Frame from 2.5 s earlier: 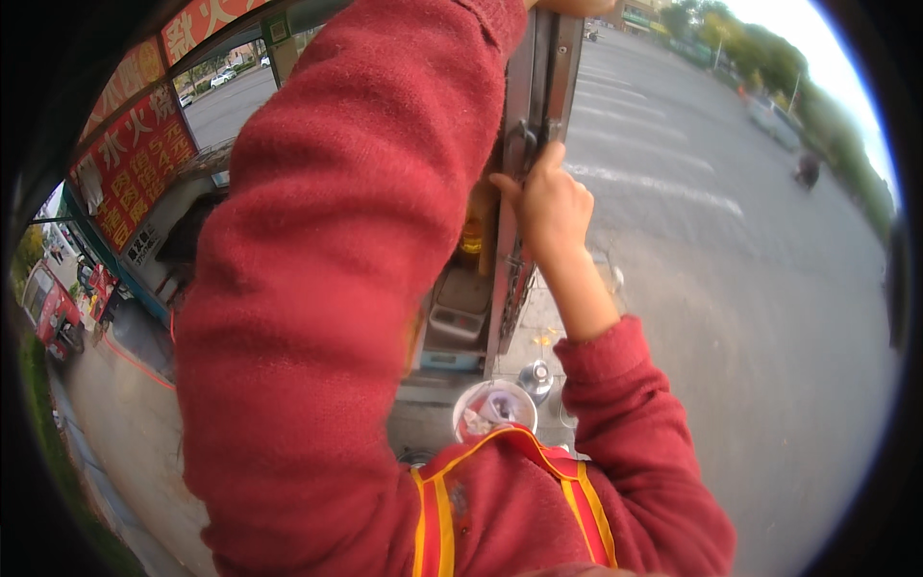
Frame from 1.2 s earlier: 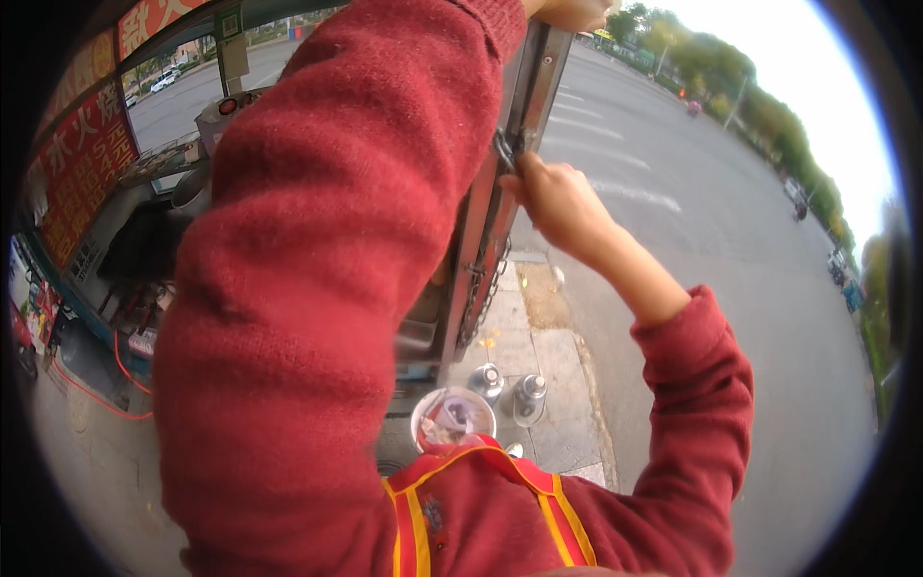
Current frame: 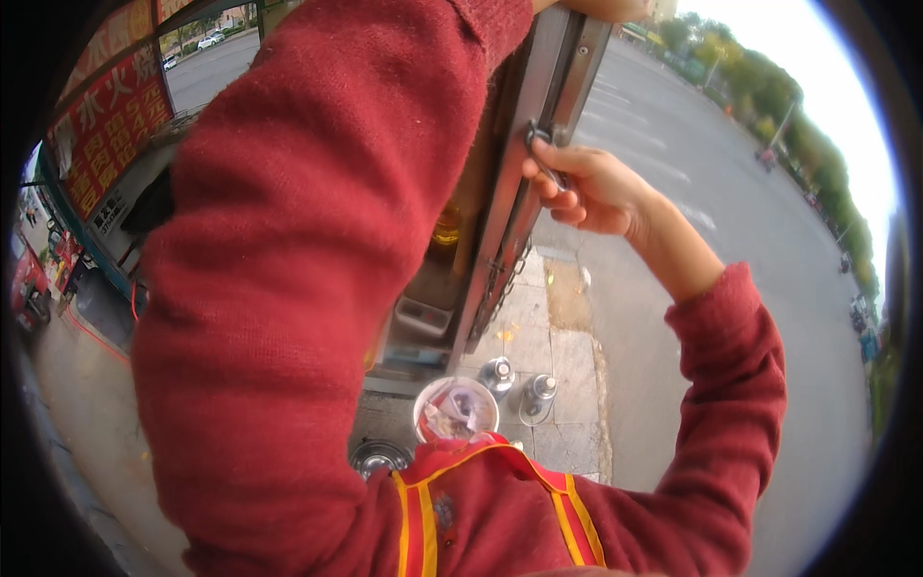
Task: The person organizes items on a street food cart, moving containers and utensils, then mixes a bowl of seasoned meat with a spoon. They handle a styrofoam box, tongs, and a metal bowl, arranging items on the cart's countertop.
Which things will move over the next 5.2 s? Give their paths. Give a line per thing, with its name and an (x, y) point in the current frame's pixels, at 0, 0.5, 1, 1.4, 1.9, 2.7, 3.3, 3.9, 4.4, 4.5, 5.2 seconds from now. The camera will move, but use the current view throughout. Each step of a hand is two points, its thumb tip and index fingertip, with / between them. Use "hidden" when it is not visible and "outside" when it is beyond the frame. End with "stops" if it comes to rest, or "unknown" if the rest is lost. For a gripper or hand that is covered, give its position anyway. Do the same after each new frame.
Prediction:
right hand: (542, 141)/(533, 170) (539, 173)/(513, 197) (632, 350)/(616, 345) (579, 419)/(569, 422) (417, 507)/(409, 510) (184, 537)/(182, 540) (124, 465)/(118, 468) (116, 401)/(114, 396) (113, 343)/(113, 340) (115, 340)/(116, 338) (137, 379)/(145, 378)

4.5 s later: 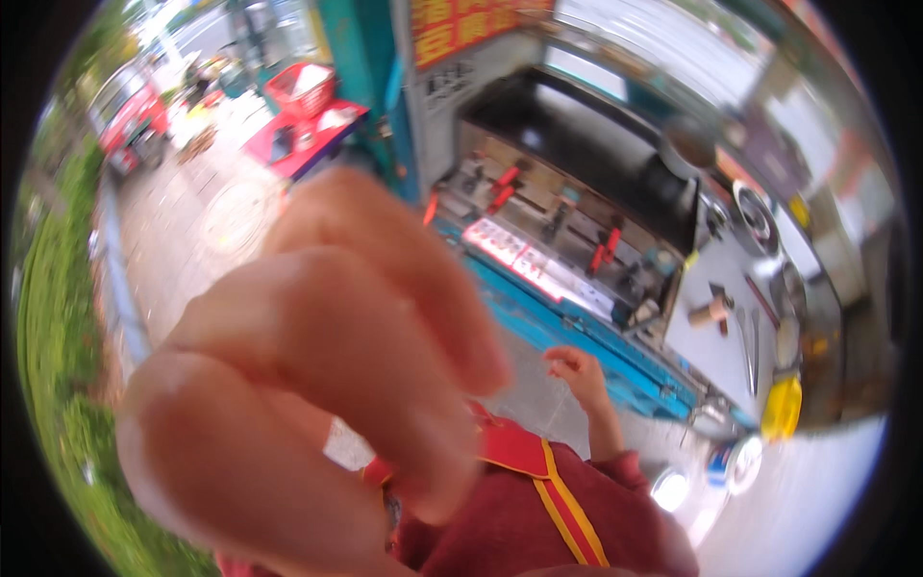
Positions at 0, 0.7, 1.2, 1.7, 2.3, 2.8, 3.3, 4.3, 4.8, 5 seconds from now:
large steel bowl of seasoned meat: (785, 288) (785, 288) (785, 288) (785, 288) (785, 288) (785, 288) (785, 288) (791, 286) (795, 298) (786, 321)
metal spoon: hidden hidden hidden hidden hidden hidden (793, 293) (793, 287) (803, 300) (794, 319)
steel shaker cup: hidden (788, 373) (788, 373) (788, 373) (794, 367) (801, 366) stops
left hand: (425, 486)/(368, 497) (577, 271)/(576, 275) (678, 321)/(669, 326) (722, 367)/(724, 367) (747, 368)/(745, 366) (764, 341)/(761, 338) (777, 319)/(774, 318) (786, 287)/(781, 286) (785, 310)/(777, 308) (773, 338)/(767, 335)
right hand: (555, 367)/(549, 358) (607, 439)/(611, 433) (744, 431)/(745, 435) (777, 385)/(781, 376) (793, 373)/(801, 363) (798, 372)/(808, 364) (786, 403)/(787, 401) (800, 336)/(800, 333) (730, 365)/(740, 344) (739, 352)/(745, 339)

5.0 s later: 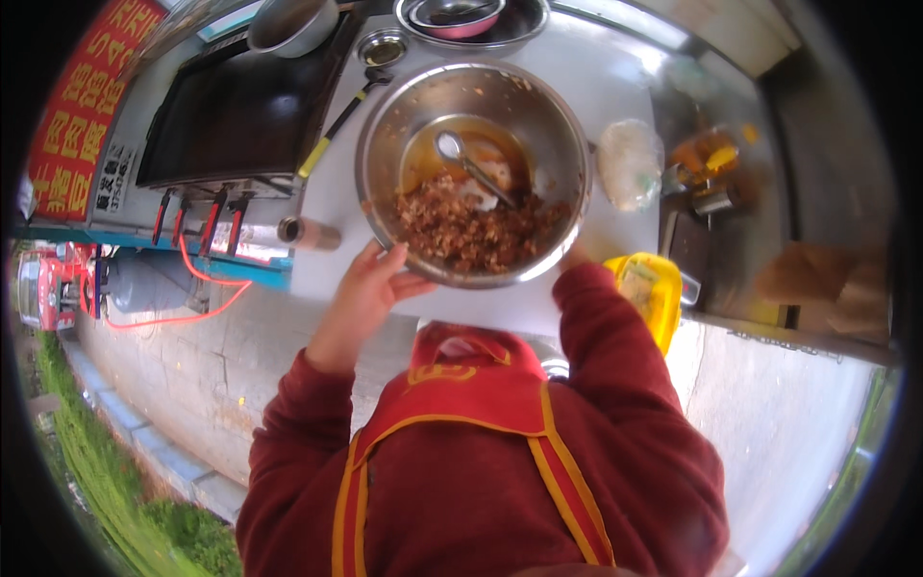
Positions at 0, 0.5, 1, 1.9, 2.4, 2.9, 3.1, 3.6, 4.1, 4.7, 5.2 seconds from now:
large steel bowl of seasoned meat: (473, 172) (486, 249) (495, 249) (490, 251) (498, 247) (496, 247) (496, 250) (504, 250) (497, 230) (476, 220) (477, 221)
metal spoon: (472, 166) (482, 249) (494, 242) (469, 227) (467, 258) (466, 287) hidden hidden hidden hidden hidden
metal tongs: (505, 192) (515, 117) stops
left hand: (401, 243)/(416, 227) (430, 292)/(444, 284) (439, 284)/(445, 276) (423, 262)/(415, 236) (424, 260)/(419, 235) (425, 258)/(421, 233) (429, 245)/(428, 225) (442, 244)/(441, 229) (439, 243)/(431, 206) (428, 251)/(414, 218) (428, 252)/(414, 222)
right hand: (532, 210)/(536, 186) (507, 258)/(509, 252) (508, 249)/(511, 245) (491, 246)/(488, 231) (477, 271)/(474, 257) (486, 300)/(478, 285) (506, 223)/(482, 206) (563, 220)/(540, 201) (595, 209)/(575, 181) (540, 268)/(541, 247) (498, 297)/(487, 269)

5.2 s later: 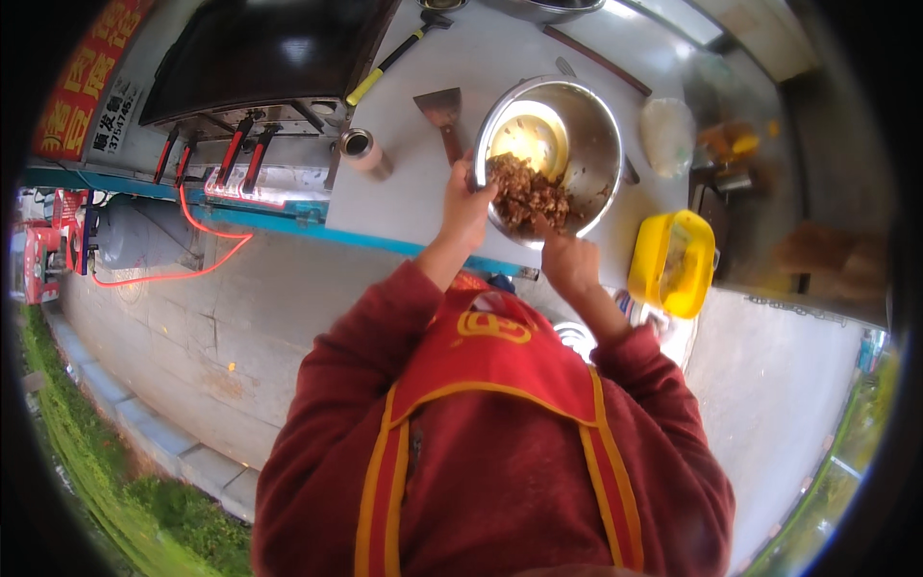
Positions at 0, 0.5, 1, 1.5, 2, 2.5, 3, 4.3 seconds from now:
large steel bowl of seasoned meat: (548, 162) (546, 164) (551, 171) (558, 176) (557, 177) (558, 177) (550, 167) (562, 181)
metal spoon: hidden hidden (522, 204) (557, 132) (544, 193) (522, 238) (528, 220) (592, 196)
left hand: (495, 187)/(480, 157) (491, 192)/(474, 175) (490, 197)/(476, 177) (493, 201)/(484, 175) (489, 205)/(484, 184) (489, 196)/(479, 176) (486, 185)/(479, 169) (510, 223)/(500, 209)
right hand: (557, 240)/(545, 213) (555, 238)/(546, 216) (557, 214)/(539, 195) (565, 177)/(566, 160) (553, 204)/(553, 188) (545, 270)/(541, 245) (557, 255)/(550, 232) (598, 223)/(594, 212)

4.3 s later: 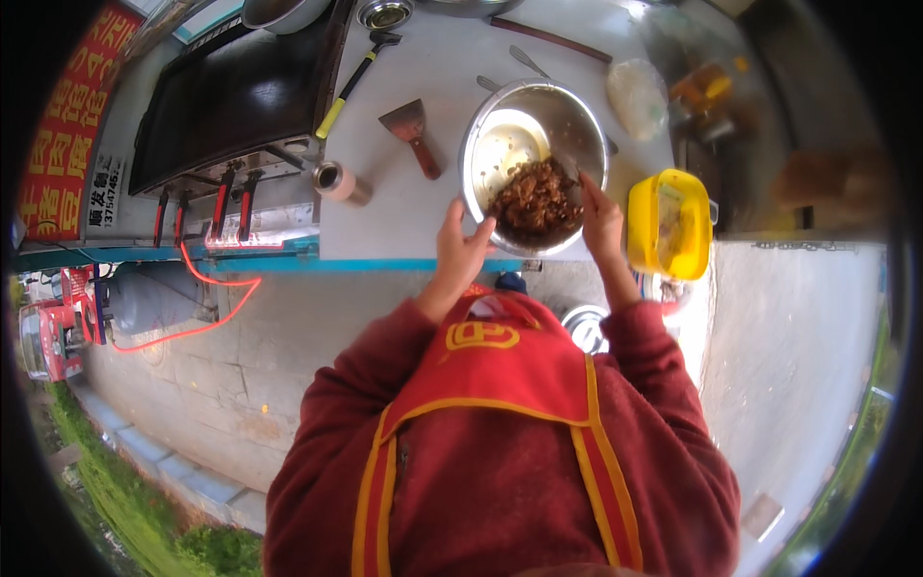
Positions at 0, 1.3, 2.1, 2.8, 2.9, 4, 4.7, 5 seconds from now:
metal spoon: (571, 176) hidden hidden (563, 215) (557, 224) (511, 229) (557, 217) (542, 181)
left hand: (492, 220)/(480, 209) (491, 225)/(479, 213) (493, 231)/(482, 215) (495, 233)/(483, 218) stops
right hand: (582, 202)/(577, 192) (576, 242)/(568, 227) (573, 241)/(559, 222) (595, 250)/(584, 226) (600, 247)/(584, 227) (546, 253)/(537, 247) (581, 248)/(574, 241) (562, 206)/(559, 197)

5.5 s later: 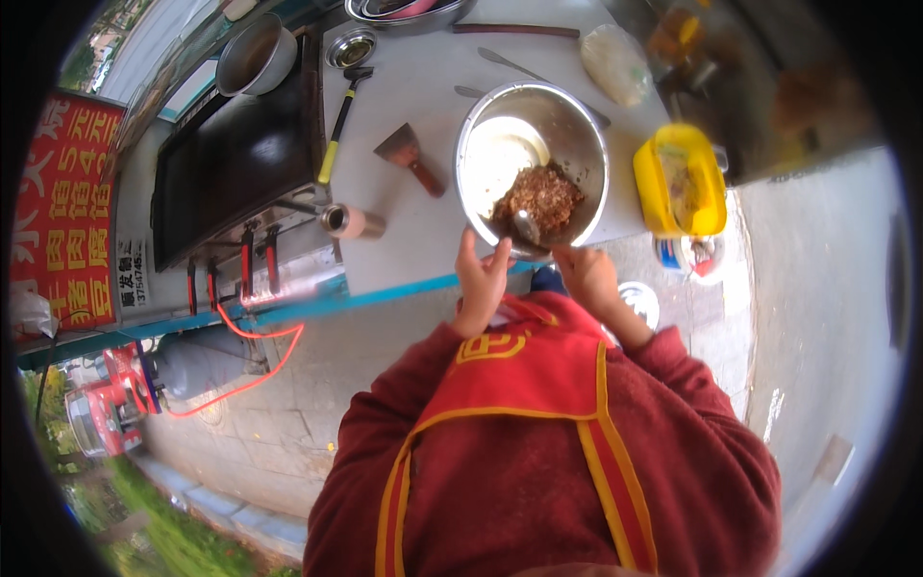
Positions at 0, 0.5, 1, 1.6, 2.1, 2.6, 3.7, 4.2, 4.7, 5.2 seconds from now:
large steel bowl of seasoned meat: (531, 170) (535, 172) (516, 162) (534, 163) (527, 164) (521, 122) outside outside stops
metal spoon: (532, 231) (540, 197) (531, 189) (541, 198) (550, 205) (557, 181) hidden hidden hidden hidden
small steel oil bowl: (352, 50) (352, 50) (352, 50) (352, 50) (352, 50) (352, 50) (352, 50) (352, 50) (366, 48) (296, 102)
left hand: (507, 239)/(486, 221) (504, 239)/(486, 224) (473, 218)/(465, 209) (488, 215)/(478, 204) (480, 218)/(473, 210) (459, 182)/(456, 173) (447, 250)/(450, 245) (445, 268)/(438, 266) (445, 312)/(431, 302) (425, 311)/(408, 290)
right hand: (560, 252)/(556, 250) (569, 217)/(567, 224) (556, 201)/(556, 207) (512, 218)/(513, 213) (581, 204)/(591, 200) (596, 146)/(583, 136) outside (394, 27)/(400, 36) (390, 41)/(394, 46) (321, 80)/(325, 85)

